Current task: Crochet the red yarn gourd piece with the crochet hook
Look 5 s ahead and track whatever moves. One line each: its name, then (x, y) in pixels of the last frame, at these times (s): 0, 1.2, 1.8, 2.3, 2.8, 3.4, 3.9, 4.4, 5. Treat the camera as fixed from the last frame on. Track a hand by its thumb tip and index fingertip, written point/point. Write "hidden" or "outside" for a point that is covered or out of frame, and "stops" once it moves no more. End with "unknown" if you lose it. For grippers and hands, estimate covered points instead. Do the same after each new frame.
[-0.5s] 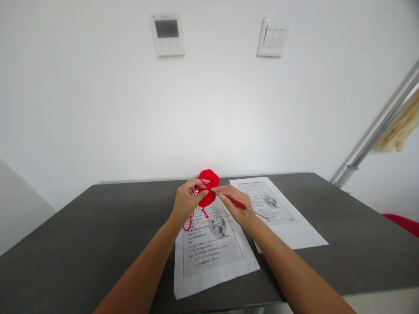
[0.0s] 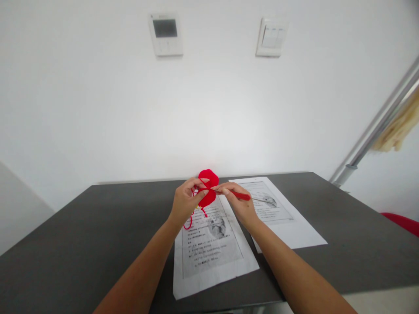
red-handled crochet hook: (240, 195) (236, 206) (241, 199) (241, 196) (239, 199) (238, 199) (237, 199) (234, 198) (209, 212)

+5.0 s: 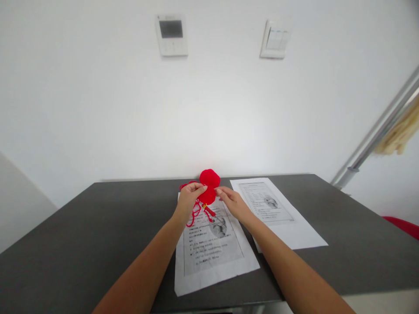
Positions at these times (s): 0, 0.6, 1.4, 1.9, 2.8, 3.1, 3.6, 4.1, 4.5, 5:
red crocheted gourd piece: (208, 195) (220, 189) (214, 187) stops
left hand: (209, 186)/(206, 189) (194, 177)/(192, 175) (217, 188)/(212, 195) stops
right hand: (217, 192)/(212, 194) (223, 184)/(221, 191) (214, 193)/(213, 202) (216, 194)/(216, 202) (216, 194)/(217, 203) (216, 193)/(216, 202) (217, 193)/(215, 201) (219, 191)/(217, 201) stops

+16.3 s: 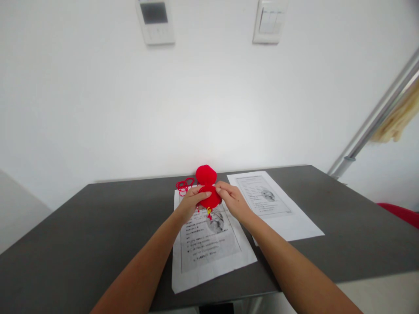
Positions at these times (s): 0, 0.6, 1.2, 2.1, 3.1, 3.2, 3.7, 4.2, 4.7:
left hand: (212, 193)/(211, 195) (212, 195)/(211, 196) (213, 196)/(212, 196) (214, 197)/(211, 200) (215, 200)/(207, 203) (215, 200)/(207, 203) (216, 201)/(206, 204) (215, 198)/(212, 202) (217, 201)/(210, 204)

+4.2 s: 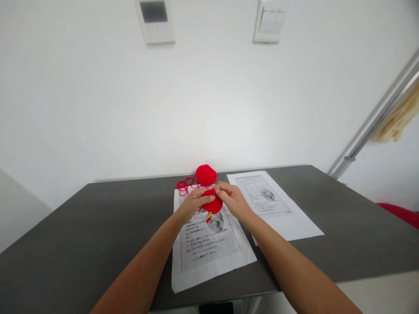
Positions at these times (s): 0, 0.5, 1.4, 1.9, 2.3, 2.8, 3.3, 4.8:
left hand: (215, 198)/(212, 201) (217, 201)/(210, 204) (212, 189)/(208, 190) (211, 188)/(207, 190) (213, 189)/(209, 191) (211, 188)/(208, 190) (210, 188)/(208, 190) unknown
right hand: (217, 192)/(219, 198) (217, 193)/(220, 199) (217, 196)/(218, 200) (218, 195)/(218, 200) (217, 196)/(218, 201) (217, 194)/(216, 200) (216, 193)/(215, 200) (215, 206)/(214, 205)

